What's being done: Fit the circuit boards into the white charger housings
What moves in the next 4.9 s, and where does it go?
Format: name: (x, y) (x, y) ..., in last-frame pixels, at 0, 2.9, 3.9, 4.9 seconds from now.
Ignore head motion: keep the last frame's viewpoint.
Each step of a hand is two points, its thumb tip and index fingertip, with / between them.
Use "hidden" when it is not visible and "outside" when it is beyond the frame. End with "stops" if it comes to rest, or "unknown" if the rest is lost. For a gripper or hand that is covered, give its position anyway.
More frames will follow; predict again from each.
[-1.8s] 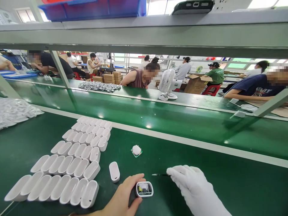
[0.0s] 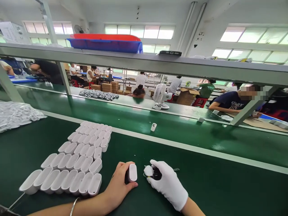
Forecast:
white charger housing: (133, 173) (136, 187) (137, 183) (138, 183)
green circuit board with white cap: (149, 172) (136, 189) (138, 184) (138, 184)
black tweezers: (175, 170) (175, 170) (144, 175) (145, 174)
left hand: (134, 183)/(136, 165) (137, 197)/(143, 180) (137, 191)/(143, 183) (138, 192)/(143, 185)

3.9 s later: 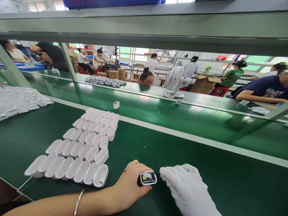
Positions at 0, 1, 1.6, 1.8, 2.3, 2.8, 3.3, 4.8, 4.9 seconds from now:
white charger housing: (148, 178) (148, 179) (149, 179) (148, 179) (149, 180) (149, 180) (149, 180) (151, 184) (151, 184)
green circuit board with white cap: (148, 178) (148, 179) (149, 179) (148, 179) (149, 180) (149, 180) (149, 180) (151, 183) (151, 183)
black tweezers: (158, 173) (159, 173) (158, 174) hidden hidden hidden hidden (172, 167) (170, 167)
left hand: (147, 187)/(154, 178) (148, 187)/(155, 182) (148, 188)/(155, 182) (148, 187)/(155, 182) (148, 188)/(155, 181) (149, 189)/(156, 181) (149, 189)/(157, 182) (152, 214)/(154, 170) (146, 215)/(151, 177)
right hand: (176, 171)/(164, 176) (179, 170)/(166, 175) (174, 170)/(164, 177) (173, 172)/(163, 180) (178, 173)/(165, 180) (177, 177)/(167, 185) (175, 176)/(168, 185) (173, 163)/(170, 164) (169, 165)/(165, 162)

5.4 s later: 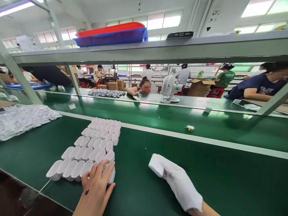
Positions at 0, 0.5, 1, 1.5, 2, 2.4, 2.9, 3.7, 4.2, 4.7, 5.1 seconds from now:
white charger housing: (156, 165) (186, 153) (196, 129) (173, 123) stops
white charger housing: (111, 174) (112, 169) (156, 180) (154, 176) (149, 168) (153, 171) (150, 172) (148, 176) stops
green circuit board with white cap: (190, 128) (190, 128) (190, 128) (159, 122) (150, 152) (152, 153) (153, 156) (150, 164) (150, 166) (151, 168) (149, 167)
left hand: (105, 176)/(114, 163) (107, 172)/(113, 162) (157, 190)/(159, 171) (152, 190)/(154, 162) (145, 178)/(151, 157) (145, 178)/(146, 153) (147, 182)/(147, 154) (147, 182)/(154, 166) (147, 182)/(156, 167) (146, 181)/(156, 166) (146, 179)/(157, 167)
right hand: (158, 159)/(155, 161) (182, 152)/(179, 149) (199, 125)/(198, 126) (166, 121)/(168, 119) (156, 163)/(154, 152) (159, 165)/(161, 157) (158, 169)/(163, 162) (160, 179)/(156, 168) (160, 181)/(155, 165) (160, 184)/(156, 170) (158, 183)/(155, 165)

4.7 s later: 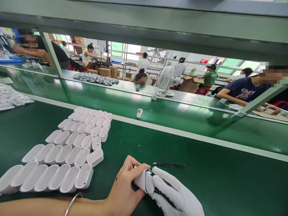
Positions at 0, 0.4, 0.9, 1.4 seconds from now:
white charger housing: (142, 180) (143, 180) (148, 190) (150, 191)
green circuit board with white cap: (151, 182) (149, 183) (152, 188) (156, 193)
left hand: (139, 186)/(152, 168) (138, 184)/(152, 170) (156, 205)/(157, 195) (157, 207)/(155, 175)
right hand: (156, 191)/(153, 176) (155, 195)/(151, 170) (154, 178)/(143, 173) (148, 194)/(144, 181)

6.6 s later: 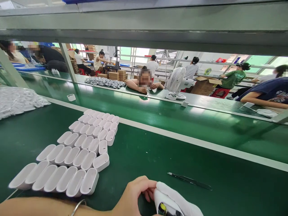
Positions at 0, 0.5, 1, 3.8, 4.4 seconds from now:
white charger housing: hidden (162, 202) hidden (104, 103) (104, 103)
left hand: outside/(164, 190) (154, 194)/(158, 182) (150, 202)/(156, 175) outside unknown

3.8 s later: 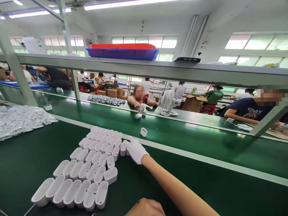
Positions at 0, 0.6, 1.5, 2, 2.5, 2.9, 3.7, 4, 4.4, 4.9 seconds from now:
red snack packet: hidden hidden (141, 116) (142, 122) (153, 150) (167, 196) (162, 200) (160, 205) (163, 212) (163, 212)
right hand: (125, 142)/(128, 138) (156, 130)/(158, 127) (137, 121)/(137, 119) (143, 118)/(144, 117) (154, 150)/(152, 150) (166, 184)/(160, 182) (158, 189)/(153, 187) (158, 192)/(155, 200) (158, 193)/(164, 209) (158, 194)/(153, 191)

